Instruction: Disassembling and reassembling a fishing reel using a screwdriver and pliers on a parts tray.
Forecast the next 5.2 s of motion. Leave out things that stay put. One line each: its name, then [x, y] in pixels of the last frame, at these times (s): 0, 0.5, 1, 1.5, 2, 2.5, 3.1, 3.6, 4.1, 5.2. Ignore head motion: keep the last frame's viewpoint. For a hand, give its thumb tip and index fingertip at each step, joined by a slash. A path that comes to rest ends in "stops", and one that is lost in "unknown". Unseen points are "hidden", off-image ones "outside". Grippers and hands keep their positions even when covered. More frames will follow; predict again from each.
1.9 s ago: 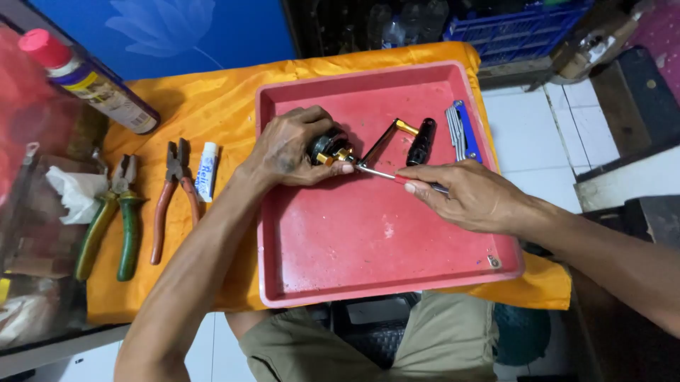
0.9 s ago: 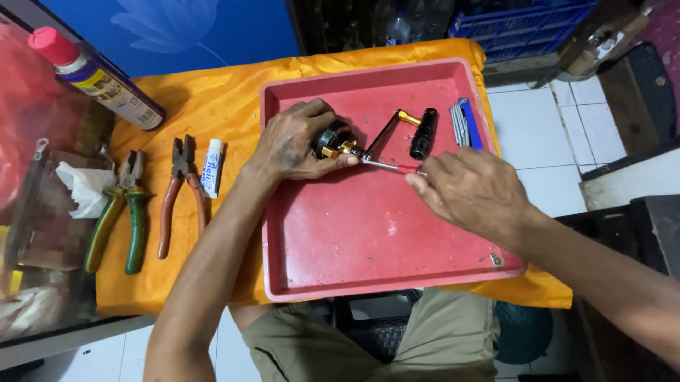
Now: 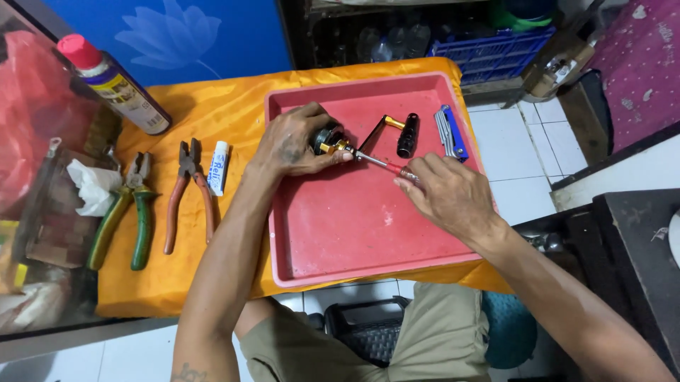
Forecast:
red-handled screwdriver: [397, 171] [401, 168] [400, 174] [400, 173] [398, 172] [395, 169] [393, 171] [388, 172] [387, 173] [368, 211]
left hand: [352, 156]/[336, 132] [353, 166]/[338, 130] [344, 170]/[337, 131] [347, 171]/[335, 132] [347, 170]/[337, 131] [346, 169]/[335, 131] [347, 169]/[336, 134] [347, 170]/[335, 132] [346, 171]/[333, 131] [344, 157]/[338, 130]
right hand: [401, 182]/[415, 175] [405, 182]/[415, 173] [406, 187]/[414, 176] [406, 183]/[413, 175] [404, 184]/[414, 176] [405, 180]/[417, 176] [403, 177]/[426, 175] [405, 180]/[427, 175] [403, 186]/[422, 159] [386, 214]/[365, 185]

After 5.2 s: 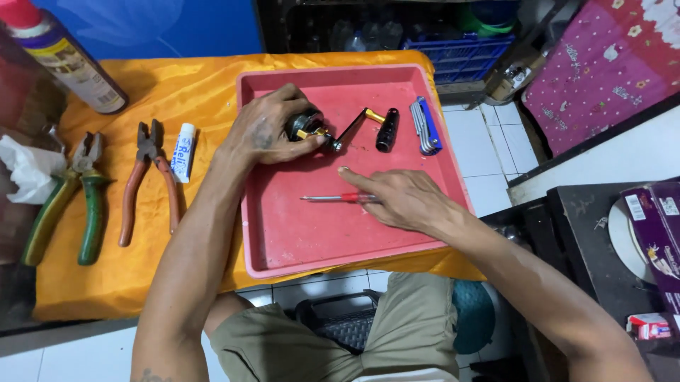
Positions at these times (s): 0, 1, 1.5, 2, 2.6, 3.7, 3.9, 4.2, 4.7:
black and gold fishing reel: [314, 129] [305, 124] stops
red-handled screwdriver: [350, 197] [402, 202] [382, 180] stops
left hand: [322, 144]/[315, 117] [296, 115]/[308, 99] [303, 112]/[306, 102] [306, 116]/[307, 102] stops
right hand: [364, 204]/[343, 173] [400, 216]/[400, 192] [366, 197]/[371, 172] [309, 140]/[312, 119] [313, 136]/[308, 119] [307, 138]/[317, 104] [313, 138]/[306, 113] [312, 138]/[304, 113] [304, 143]/[317, 116]

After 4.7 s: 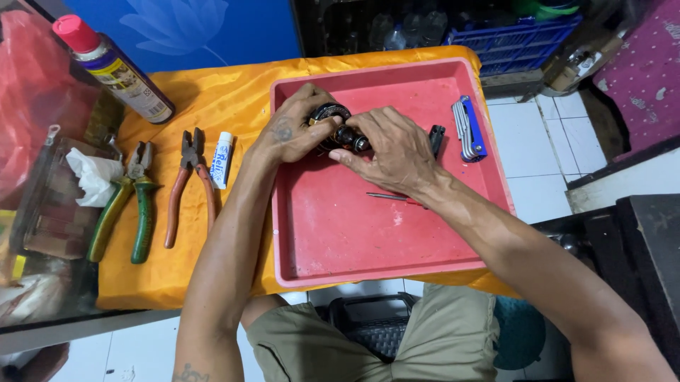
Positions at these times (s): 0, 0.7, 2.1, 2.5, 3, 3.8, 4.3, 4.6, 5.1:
black and gold fishing reel: [337, 128] [344, 134] [342, 144] [341, 144] [341, 143] [339, 142] [341, 144] stops
red-handled screwdriver: [411, 201] [422, 200] [402, 193] [403, 192] [402, 192] [396, 180] [393, 176] [394, 179] [415, 168]
left hand: [337, 126]/[339, 114] [347, 135]/[343, 117] [354, 172]/[348, 132] [351, 170]/[348, 129] [351, 168]/[347, 130] [348, 165]/[340, 130] [350, 168]/[341, 133] [350, 172]/[338, 135] [352, 171]/[334, 134]
right hand: [333, 153]/[347, 125] [433, 208]/[428, 192] [417, 201]/[404, 176] [416, 201]/[402, 178] [412, 202]/[402, 182] [414, 192]/[386, 171] [427, 188]/[395, 167] [428, 200]/[397, 177] [425, 174]/[403, 172]

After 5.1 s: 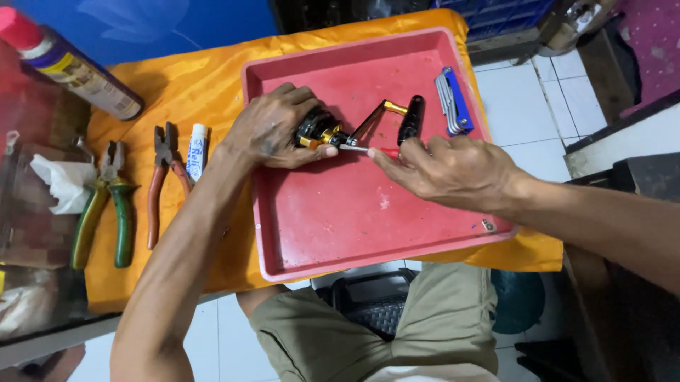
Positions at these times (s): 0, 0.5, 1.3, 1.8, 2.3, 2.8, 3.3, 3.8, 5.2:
left hand: [335, 155]/[314, 117] [336, 162]/[321, 113] [330, 180]/[323, 105] [318, 127]/[327, 100] [345, 168]/[325, 106] [339, 157]/[322, 111] [333, 164]/[321, 112] [335, 160]/[321, 114] [338, 160]/[321, 112]
right hand: [409, 154]/[386, 154] [411, 168]/[391, 158] [394, 172]/[418, 167] [393, 174]/[415, 163] [394, 181]/[412, 168] [398, 179]/[420, 162] [400, 177]/[417, 169] [413, 175]/[418, 168] [400, 175]/[407, 167]

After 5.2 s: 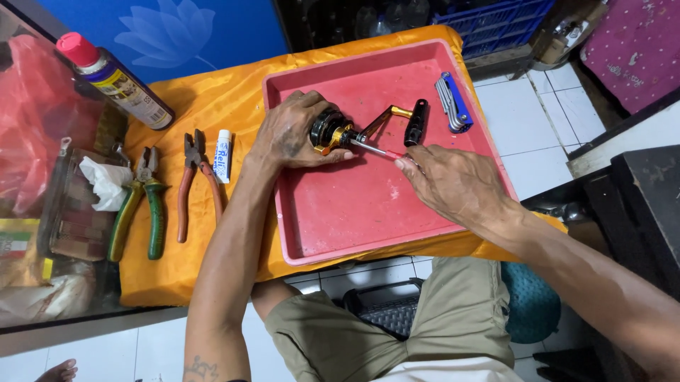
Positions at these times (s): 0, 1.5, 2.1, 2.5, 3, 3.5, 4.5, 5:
right hand: [406, 164]/[412, 159] [401, 173]/[406, 146] [404, 171]/[387, 151] [407, 173]/[394, 162] [404, 175]/[386, 160] [398, 173]/[377, 160] [396, 170]/[383, 168] [399, 166]/[385, 167]

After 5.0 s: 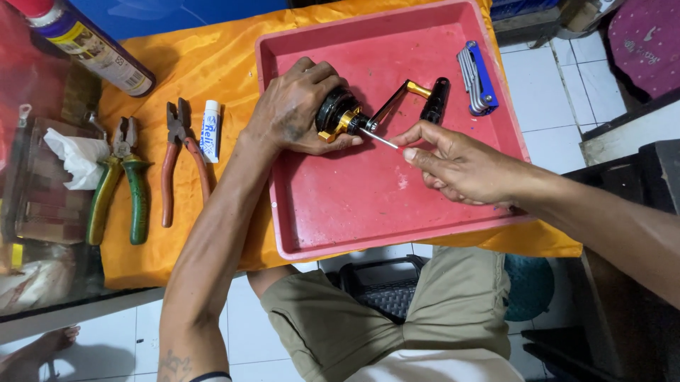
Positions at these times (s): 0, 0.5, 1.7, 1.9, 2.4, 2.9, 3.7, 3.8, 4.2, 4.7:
black and gold fishing reel: [344, 117] [339, 113] [340, 114] [341, 113] [342, 114] [340, 113] [335, 101] stops
red-handled screwdriver: [408, 152] [402, 150] [401, 151] [400, 150] [402, 153] [405, 156] [412, 47] [402, 43] [392, 38] [404, 34]
left hand: [361, 146]/[339, 89] [352, 137]/[339, 90] [353, 140]/[341, 91] [356, 138]/[342, 91] [356, 138]/[342, 93] [356, 143]/[341, 88] [338, 124]/[332, 75] [337, 126]/[332, 77] [342, 130]/[336, 81] [353, 150]/[337, 69]
right hand: [412, 155]/[396, 153] [411, 163]/[388, 143] [409, 166]/[380, 146] [407, 164]/[378, 145] [406, 160]/[383, 149] [400, 161]/[379, 143] [426, 59]/[411, 38] [412, 51]/[402, 40] [407, 42]/[398, 33] [430, 88]/[427, 63]

